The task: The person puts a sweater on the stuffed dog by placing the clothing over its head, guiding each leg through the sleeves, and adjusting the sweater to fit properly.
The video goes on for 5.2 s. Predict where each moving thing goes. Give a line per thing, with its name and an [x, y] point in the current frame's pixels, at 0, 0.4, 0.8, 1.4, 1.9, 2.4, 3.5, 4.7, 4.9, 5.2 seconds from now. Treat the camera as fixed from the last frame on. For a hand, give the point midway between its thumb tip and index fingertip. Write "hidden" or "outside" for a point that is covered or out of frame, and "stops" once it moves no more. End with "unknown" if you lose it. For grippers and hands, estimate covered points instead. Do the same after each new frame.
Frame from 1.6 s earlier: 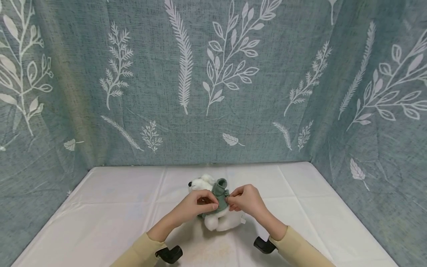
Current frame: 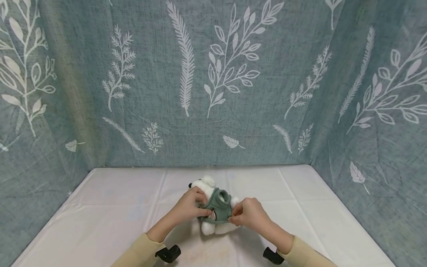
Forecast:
left hand: [201, 208] [204, 200] [205, 199] [205, 200] [205, 200] [205, 201] [204, 198] [201, 215] [198, 218] [196, 216]
right hand: [222, 218] [223, 190] [217, 194] [217, 198] [217, 199] [217, 203] [214, 198] [218, 199] [215, 202] [214, 202]

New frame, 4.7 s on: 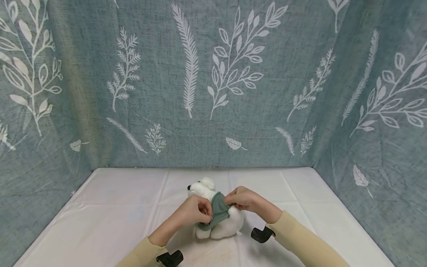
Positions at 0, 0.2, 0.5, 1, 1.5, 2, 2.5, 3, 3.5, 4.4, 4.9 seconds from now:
small green sweater: [218, 211] [216, 212] [214, 212] [212, 209] [210, 207] [207, 204] stops
left hand: [203, 216] [200, 218] [199, 216] [194, 212] [191, 208] [190, 205] [201, 194] [206, 191] [197, 193] [185, 201] [192, 210]
right hand: [221, 200] [217, 203] [216, 203] [216, 203] [218, 201] [221, 200] [218, 200] [216, 200] [218, 199] [218, 196] [213, 191]

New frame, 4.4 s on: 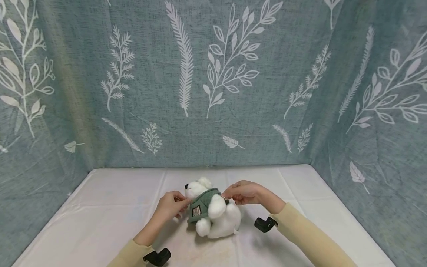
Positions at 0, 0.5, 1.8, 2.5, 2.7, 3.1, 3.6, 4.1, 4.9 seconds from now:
white stuffed dog: [213, 210] [213, 210] [222, 210] [227, 212] [226, 212] [220, 215] stops
small green sweater: [201, 206] [203, 205] [226, 198] [226, 197] [223, 197] [217, 202] [213, 204] [215, 204] [218, 203]
left hand: [182, 201] [190, 209] [208, 188] [208, 195] [208, 197] [207, 201] [196, 199] [198, 199] [198, 195]
right hand: [215, 195] [210, 190] [227, 203] [227, 194] [225, 195] [216, 192] [217, 198] [220, 201] [229, 203]

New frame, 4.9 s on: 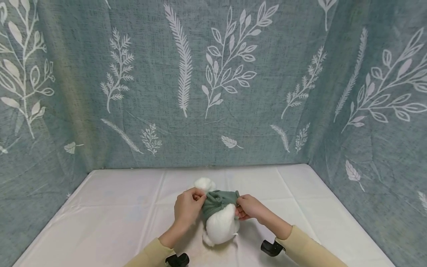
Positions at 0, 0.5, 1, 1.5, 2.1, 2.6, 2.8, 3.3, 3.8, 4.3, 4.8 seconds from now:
left hand: [198, 194] [200, 191] [200, 191] [208, 199] [209, 198] [212, 197] [213, 197] [212, 201] [211, 200] [209, 200] [213, 199]
right hand: [227, 202] [225, 194] [227, 194] [216, 193] [219, 201] [217, 200] [217, 200] [216, 202] [225, 206] [227, 208] [219, 201]

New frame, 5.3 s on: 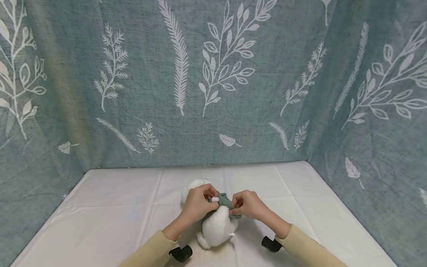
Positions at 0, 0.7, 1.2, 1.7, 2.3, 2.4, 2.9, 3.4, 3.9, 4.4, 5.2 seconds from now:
white stuffed dog: [211, 214] [210, 215] [211, 215] [211, 215] [212, 215] [212, 215] [215, 214] [214, 188] [215, 187] [209, 195] [210, 196]
small green sweater: [223, 202] [222, 203] [220, 204] [214, 210] [210, 208] [210, 208] [214, 209] [217, 196] [215, 200] [213, 209] [215, 208]
left hand: [209, 198] [211, 200] [205, 197] [206, 195] [195, 192] [195, 196] [195, 196] [198, 184] [197, 190] [192, 198] [200, 171]
right hand: [223, 209] [219, 206] [219, 213] [217, 209] [221, 191] [218, 194] [217, 203] [216, 188] [218, 194] [215, 201] [207, 171]

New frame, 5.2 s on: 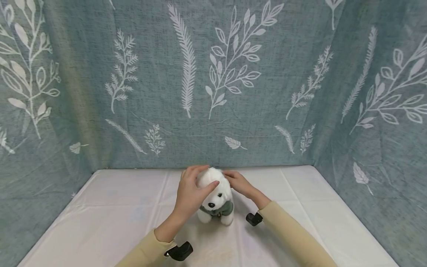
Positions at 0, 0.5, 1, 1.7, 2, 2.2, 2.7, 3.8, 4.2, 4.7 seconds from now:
small green sweater: [220, 210] [220, 209] [212, 202] [211, 202] [214, 202] [215, 203] stops
left hand: [206, 172] [203, 174] [192, 166] [203, 165] [200, 168] stops
right hand: [212, 173] [214, 176] [222, 191] [217, 194] [225, 196] [227, 199] [222, 202] [225, 215] [225, 200] [218, 188]

